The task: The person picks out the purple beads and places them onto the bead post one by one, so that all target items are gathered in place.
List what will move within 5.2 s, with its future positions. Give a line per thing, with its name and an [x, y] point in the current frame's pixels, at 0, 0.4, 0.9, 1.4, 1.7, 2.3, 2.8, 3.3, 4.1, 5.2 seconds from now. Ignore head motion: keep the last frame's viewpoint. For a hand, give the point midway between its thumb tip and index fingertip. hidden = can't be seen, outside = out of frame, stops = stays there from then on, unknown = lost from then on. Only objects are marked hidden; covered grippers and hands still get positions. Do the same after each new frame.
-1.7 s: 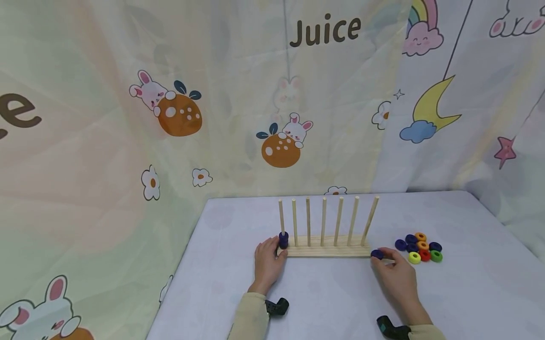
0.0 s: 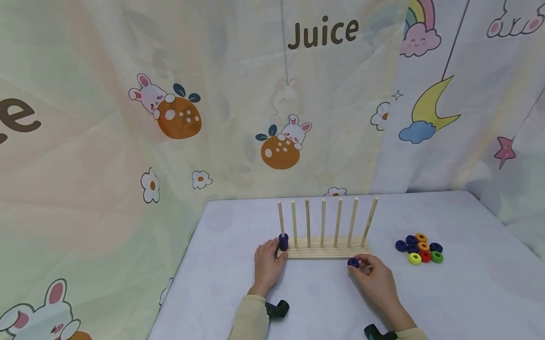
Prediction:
purple bead: [353, 263] [350, 264] [350, 264] [349, 264] [347, 265] [344, 266] [341, 268] [334, 271] [328, 271] [309, 253]
right hand: [356, 265] [352, 265] [351, 266] [351, 266] [349, 267] [346, 268] [341, 270] [335, 273] [328, 274] [311, 257]

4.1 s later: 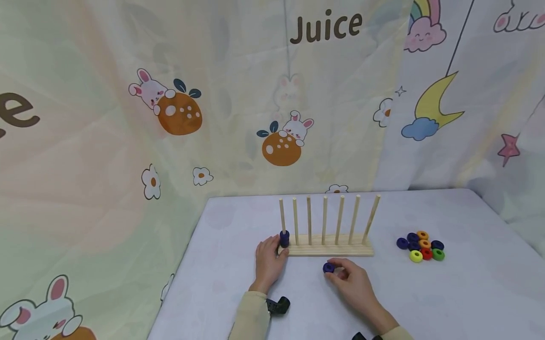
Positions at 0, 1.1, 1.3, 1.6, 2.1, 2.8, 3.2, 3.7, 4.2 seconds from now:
purple bead: [329, 268] [311, 250] [311, 244] [307, 235] [302, 223] [296, 213] [294, 205] [289, 198] [287, 195]
right hand: [329, 271] [312, 255] [311, 248] [307, 237] [301, 226] [295, 215] [293, 207] [287, 200] [286, 196]

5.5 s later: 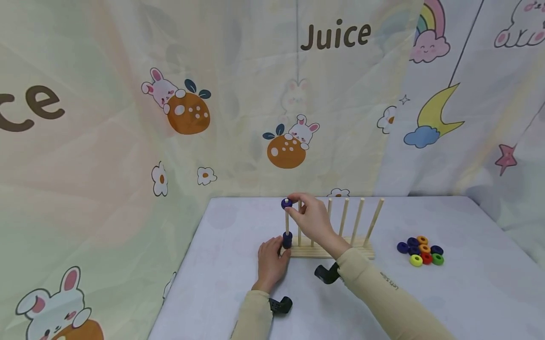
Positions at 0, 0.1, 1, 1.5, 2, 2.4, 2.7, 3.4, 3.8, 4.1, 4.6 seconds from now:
purple bead: [286, 203] [286, 203] [287, 231] stops
right hand: [288, 204] [289, 204] [290, 204] [298, 202] [301, 214] [305, 225] [308, 234] [321, 254] [330, 260] [331, 261] [338, 262]

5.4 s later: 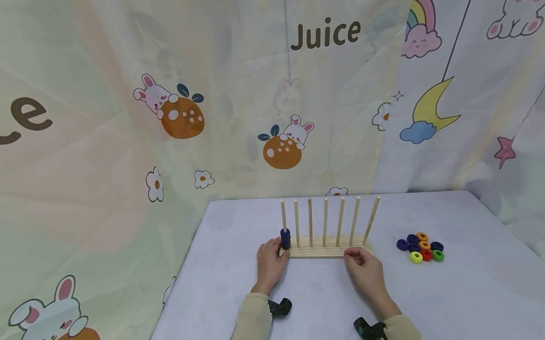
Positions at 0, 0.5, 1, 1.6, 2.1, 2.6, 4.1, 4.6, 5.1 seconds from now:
purple bead: [402, 245] [402, 245] [402, 245] [402, 245] [402, 245] [403, 244] [397, 254] [396, 255] [388, 254]
right hand: [350, 257] [364, 253] [381, 251] [394, 249] [402, 246] [405, 243] [400, 254] [399, 256] [392, 256]

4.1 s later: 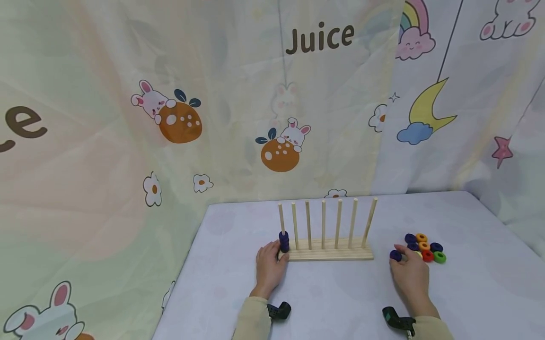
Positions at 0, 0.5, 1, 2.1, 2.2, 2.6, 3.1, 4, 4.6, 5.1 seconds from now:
purple bead: [395, 255] [394, 256] [386, 256] [361, 258] [360, 258] [355, 260] [348, 261] [341, 263] [337, 266] [333, 268]
right hand: [399, 255] [398, 258] [391, 257] [364, 259] [362, 259] [356, 261] [350, 263] [342, 266] [338, 268] [334, 271]

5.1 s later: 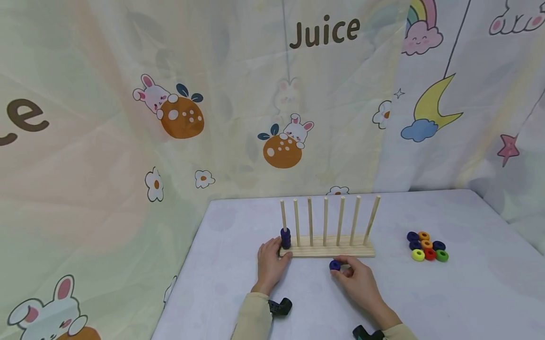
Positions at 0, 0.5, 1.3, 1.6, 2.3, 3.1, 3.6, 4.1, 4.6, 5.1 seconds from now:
purple bead: [335, 265] [329, 269] [326, 272] [322, 272] [317, 271] [311, 252] [310, 244] [301, 230] [291, 213] [288, 203]
right hand: [336, 268] [330, 272] [326, 275] [323, 275] [318, 274] [313, 254] [311, 246] [302, 232] [292, 215] [289, 204]

